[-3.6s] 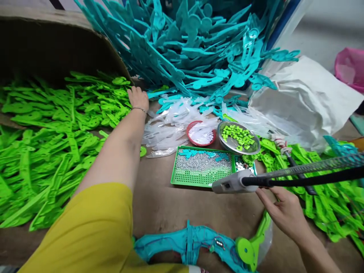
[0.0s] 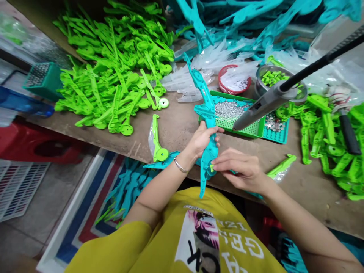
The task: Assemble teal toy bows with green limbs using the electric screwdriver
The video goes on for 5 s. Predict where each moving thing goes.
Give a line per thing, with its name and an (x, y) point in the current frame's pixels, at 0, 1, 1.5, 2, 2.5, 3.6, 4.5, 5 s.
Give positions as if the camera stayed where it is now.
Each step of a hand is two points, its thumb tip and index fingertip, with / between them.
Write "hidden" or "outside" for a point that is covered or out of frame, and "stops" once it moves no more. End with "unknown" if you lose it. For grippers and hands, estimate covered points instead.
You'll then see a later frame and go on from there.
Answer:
teal bow body with green limbs: (173, 159) (173, 159) (173, 159) (173, 159) (173, 159) (173, 159) (218, 164) (222, 161)
teal bow cover shell: (207, 112) (198, 126) (187, 161) (190, 165) (192, 166) hidden (194, 106) (194, 106)
small green peg: (212, 168) (192, 190) (156, 220) hidden hidden hidden hidden hidden
small green peg: hidden (227, 142) (212, 105) (208, 110) (210, 114) hidden (237, 105) (237, 105)
left hand: (221, 127)/(213, 125) (211, 136)/(212, 131) (194, 163)/(195, 143) (195, 168)/(192, 146) (197, 169)/(195, 149) unknown
right hand: (221, 171)/(212, 173) (233, 144)/(235, 141) (216, 113)/(225, 100) (211, 116)/(217, 103) (213, 120)/(218, 105) (269, 158)/(275, 156) (223, 178)/(222, 173) (249, 169)/(246, 168)

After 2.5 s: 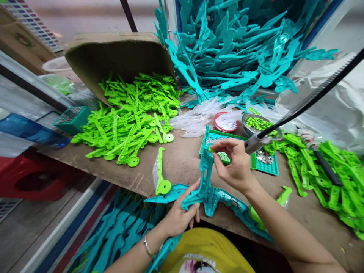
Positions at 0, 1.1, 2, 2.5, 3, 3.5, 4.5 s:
teal bow cover shell: (196, 198) hidden (197, 141) stops
small green peg: (211, 149) hidden (232, 141) stops
right hand: (215, 155)/(218, 145) (264, 189)/(268, 187) (227, 213)/(226, 206) (251, 203)/(248, 201) (235, 197)/(232, 197) (229, 193)/(229, 195) (231, 191)/(223, 187)

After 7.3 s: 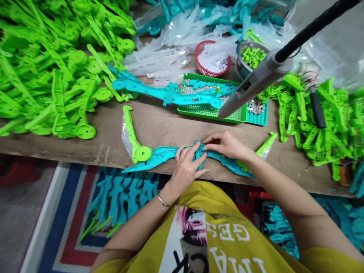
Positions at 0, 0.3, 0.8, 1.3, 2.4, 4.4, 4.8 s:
teal bow cover shell: (170, 95) (170, 95) (170, 95) (170, 95) (141, 85) hidden hidden
small green peg: (218, 89) (218, 89) (218, 89) (218, 89) (210, 71) hidden hidden
left hand: (207, 169)/(207, 155) (207, 168)/(208, 154) (209, 168)/(208, 150) (204, 162)/(206, 139) (137, 95)/(135, 79) unknown
right hand: (203, 148)/(202, 146) (205, 145)/(203, 145) (226, 153)/(226, 148) (225, 150)/(225, 153) (189, 157)/(188, 154) (202, 152)/(201, 152) unknown

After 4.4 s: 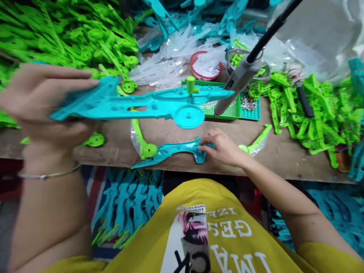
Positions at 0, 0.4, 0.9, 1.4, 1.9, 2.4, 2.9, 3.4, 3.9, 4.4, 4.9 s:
teal bow cover shell: hidden hidden (192, 142) (204, 146) (200, 148) (201, 148) (198, 149) (197, 150) (198, 150) (200, 149) (203, 145)

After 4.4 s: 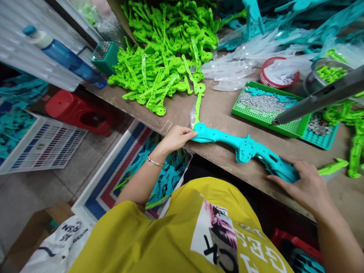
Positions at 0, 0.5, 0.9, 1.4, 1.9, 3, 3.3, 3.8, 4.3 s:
teal bow body with green limbs: (245, 151) (245, 150) (241, 149) (240, 149) (241, 151) (237, 148) (237, 145) (234, 143) (235, 142)
left hand: (198, 134)/(193, 141) (185, 116)/(185, 119) (199, 139)/(201, 127) (252, 142)/(250, 135) (252, 148)/(251, 140) (250, 146)/(251, 141) (268, 167)/(256, 163) (297, 173)/(281, 170) (301, 174)/(282, 171)
right hand: (270, 173)/(278, 157) (270, 172)/(277, 157) (265, 176)/(280, 151) (264, 180)/(258, 175) (252, 152)/(248, 150) (270, 163)/(264, 162) (270, 162)/(266, 162) (274, 154)/(267, 157) (280, 154)/(278, 162)

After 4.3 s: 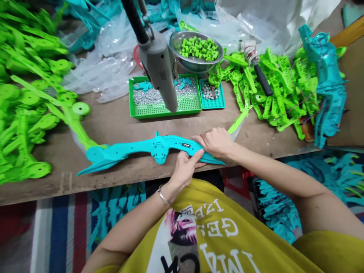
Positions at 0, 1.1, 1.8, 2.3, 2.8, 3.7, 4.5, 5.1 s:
teal bow body with green limbs: (160, 149) (164, 148) (174, 150) (185, 146) (173, 157) (161, 160) (157, 160) (150, 159)
teal bow cover shell: (160, 146) (164, 145) (174, 148) (184, 145) (172, 154) (161, 158) (156, 158) (150, 157)
right hand: (192, 139)/(202, 141) (214, 165)/(221, 173) (125, 140)/(145, 142) (144, 143)/(160, 143) (148, 151)/(161, 153) (141, 160)/(160, 164) (146, 155)/(161, 162) (141, 154)/(158, 164)

